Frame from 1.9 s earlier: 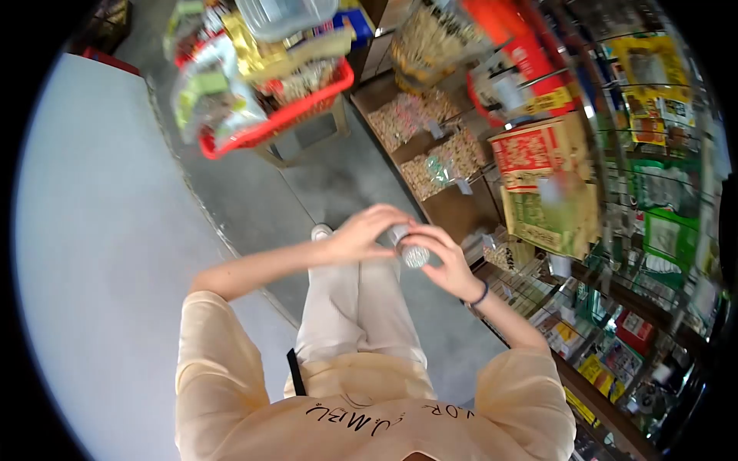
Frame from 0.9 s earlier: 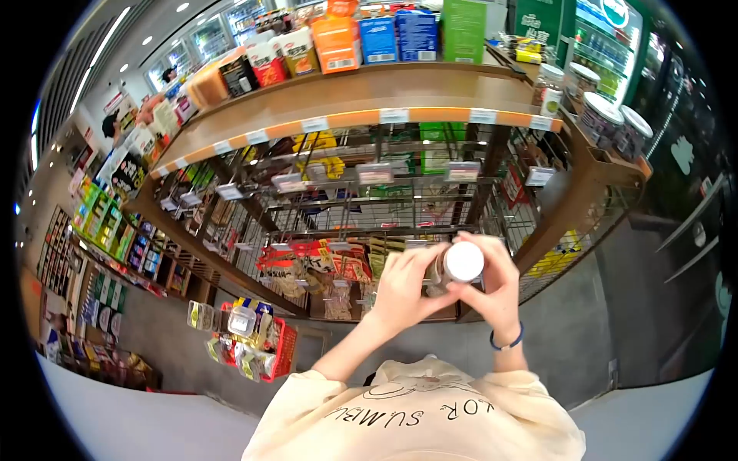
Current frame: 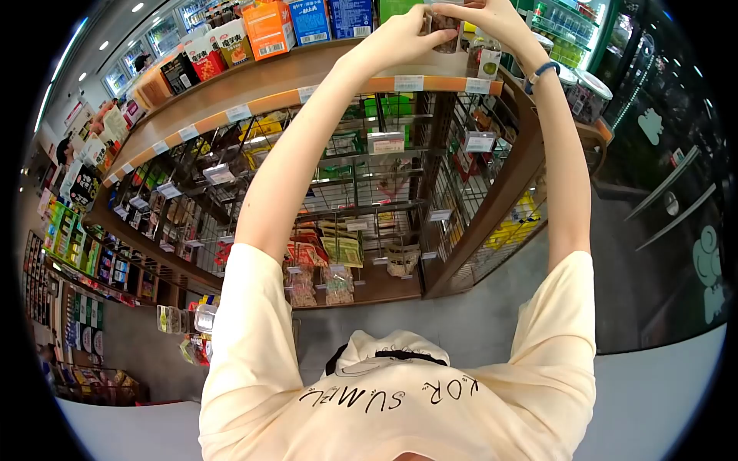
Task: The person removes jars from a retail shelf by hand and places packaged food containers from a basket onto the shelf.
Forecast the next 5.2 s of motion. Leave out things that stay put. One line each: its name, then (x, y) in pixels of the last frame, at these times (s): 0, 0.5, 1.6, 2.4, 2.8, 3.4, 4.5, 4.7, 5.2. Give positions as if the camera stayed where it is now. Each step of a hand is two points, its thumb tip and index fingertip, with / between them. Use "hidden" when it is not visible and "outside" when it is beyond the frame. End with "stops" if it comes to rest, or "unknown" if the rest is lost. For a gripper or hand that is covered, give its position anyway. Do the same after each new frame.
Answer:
small jar with white lid: (444, 28) (440, 41) (455, 58) (449, 57) stops
left hand: (454, 37)/(429, 19) (454, 59)/(436, 39) (465, 55)/(457, 32) (380, 297)/(386, 291) (364, 338)/(375, 340) (313, 419)/(303, 408) (220, 400)/(215, 393) (213, 393)/(208, 386) (198, 382)/(196, 375)
right hand: (438, 8)/outside (431, 31)/(448, 17) (439, 31)/(464, 23) (465, 269)/(463, 270) (375, 330)/(369, 324) (328, 392)/(324, 377) (247, 380)/(247, 369) (246, 379)/(247, 370) (240, 375)/(243, 365)

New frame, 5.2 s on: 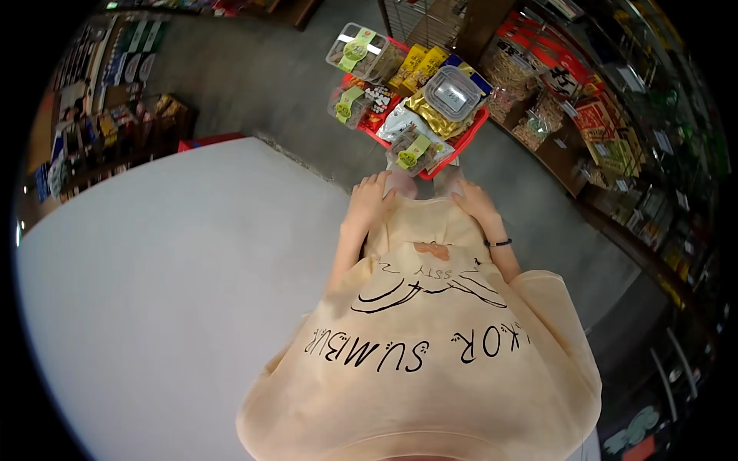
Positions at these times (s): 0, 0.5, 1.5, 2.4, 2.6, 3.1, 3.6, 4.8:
clear lidded tub with white label: (451, 93) (451, 93) (452, 94) (484, 202) (531, 239) (627, 365) hidden hidden
left hand: (395, 191)/(388, 173) (412, 131)/(409, 109) (445, 87)/(441, 77) (465, 212)/(456, 162) (510, 246)/(516, 203) (612, 366)/(645, 350) unknown
right hand: (452, 197)/(457, 182) (453, 135)/(469, 126) (459, 108)/(478, 102) (487, 226)/(512, 216) (528, 264)/(549, 253) (610, 374)/(631, 372) unknown

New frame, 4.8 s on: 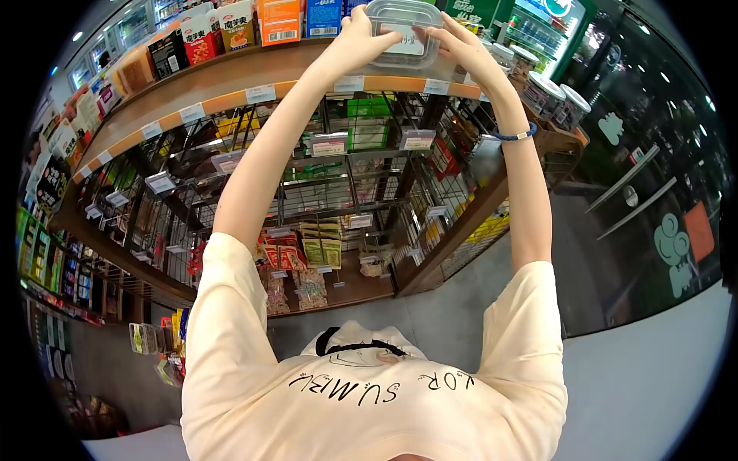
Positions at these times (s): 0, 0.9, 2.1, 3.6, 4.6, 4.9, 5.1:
clear lidded tub with white label: (401, 35) (424, 47) (437, 52) hidden hidden hidden hidden
left hand: (396, 35)/(366, 11) (424, 48)/(407, 8) (371, 275)/(344, 249) (227, 442)/(224, 436) (132, 348)/(127, 343) (137, 335)/(135, 332) (136, 336)/(135, 332)
right hand: (428, 33)/(436, 12) (458, 41)/(464, 20) (422, 238)/(416, 219) (231, 406)/(225, 391) (151, 362)/(155, 345) (143, 349)/(154, 335) (143, 350)/(154, 336)

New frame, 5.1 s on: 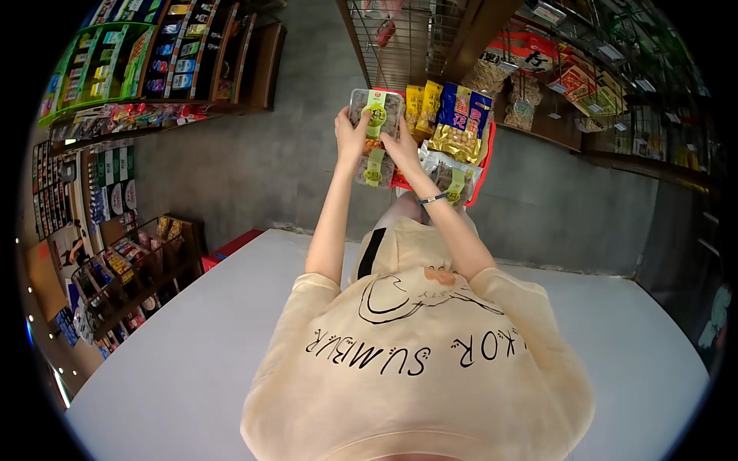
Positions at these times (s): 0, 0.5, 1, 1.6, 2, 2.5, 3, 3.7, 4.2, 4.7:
clear snack box with green label: (375, 115) (431, 119) (453, 155) (428, 165) (474, 130) (466, 128) stops
left hand: (368, 111)/(349, 107) (426, 128)/(399, 110) (450, 169)/(424, 145) (421, 170)/(399, 155) (472, 142)/(448, 117) (463, 138)/(438, 116) (458, 136)/(433, 115) (463, 131)/(434, 109) (396, 122)/(374, 112) (365, 108)/(356, 107)
right hand: (381, 135)/(400, 115) (435, 143)/(456, 122) (455, 179)/(467, 161) (432, 189)/(446, 167) (477, 152)/(488, 138) (471, 143)/(477, 135) (467, 141)/(479, 126) (472, 134)/(479, 130) (435, 139)/(439, 126) (388, 124)/(393, 111)

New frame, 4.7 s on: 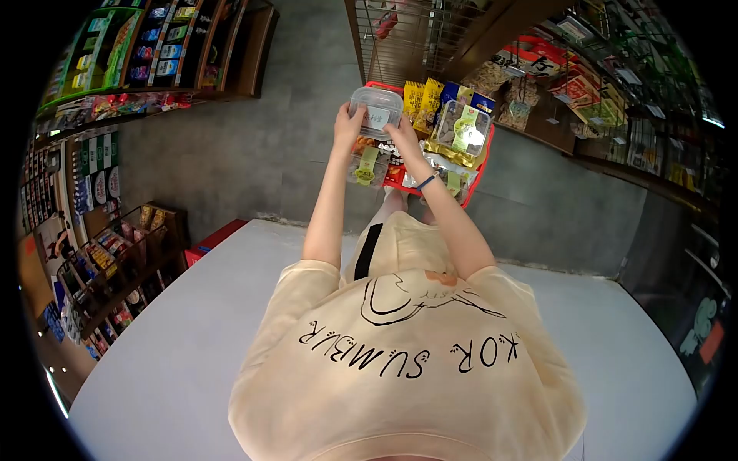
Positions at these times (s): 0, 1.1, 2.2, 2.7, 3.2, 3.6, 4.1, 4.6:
clear lidded tub with white label: (375, 113) (457, 207) (699, 278) hidden hidden hidden hidden hidden
left hand: (361, 105)/(351, 102) (457, 218)/(432, 189) (689, 294)/(708, 272) unknown
right hand: (385, 125)/(391, 110) (460, 235)/(486, 205) (685, 294)/(699, 293) unknown

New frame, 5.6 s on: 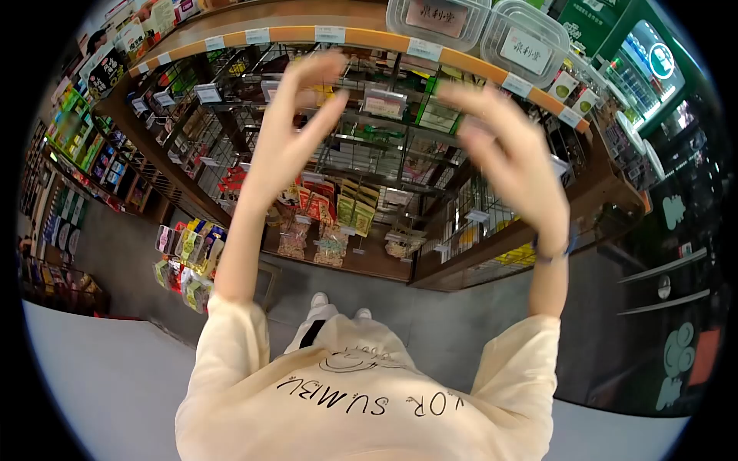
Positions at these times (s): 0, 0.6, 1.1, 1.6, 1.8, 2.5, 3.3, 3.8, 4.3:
clear snack box with green label: (165, 273) (165, 273) (165, 273) (165, 273) (165, 273) (165, 273) (166, 273) (159, 273) (153, 289)
left hand: (340, 100)/(337, 61) (341, 336)/(337, 316) (225, 374)/(226, 362) (207, 382)/(204, 373) (203, 374)/(200, 365) (178, 336)/(176, 326) (155, 272)/(154, 265) (156, 282)/(155, 268) (151, 301)/(148, 280)
right hand: (461, 135)/(450, 97) (357, 335)/(352, 322) (252, 340)/(255, 321) (232, 373)/(231, 361) (226, 361)/(227, 351) (188, 313)/(193, 311) (170, 283)/(186, 279) (154, 282)/(167, 272) (147, 300)/(166, 291)

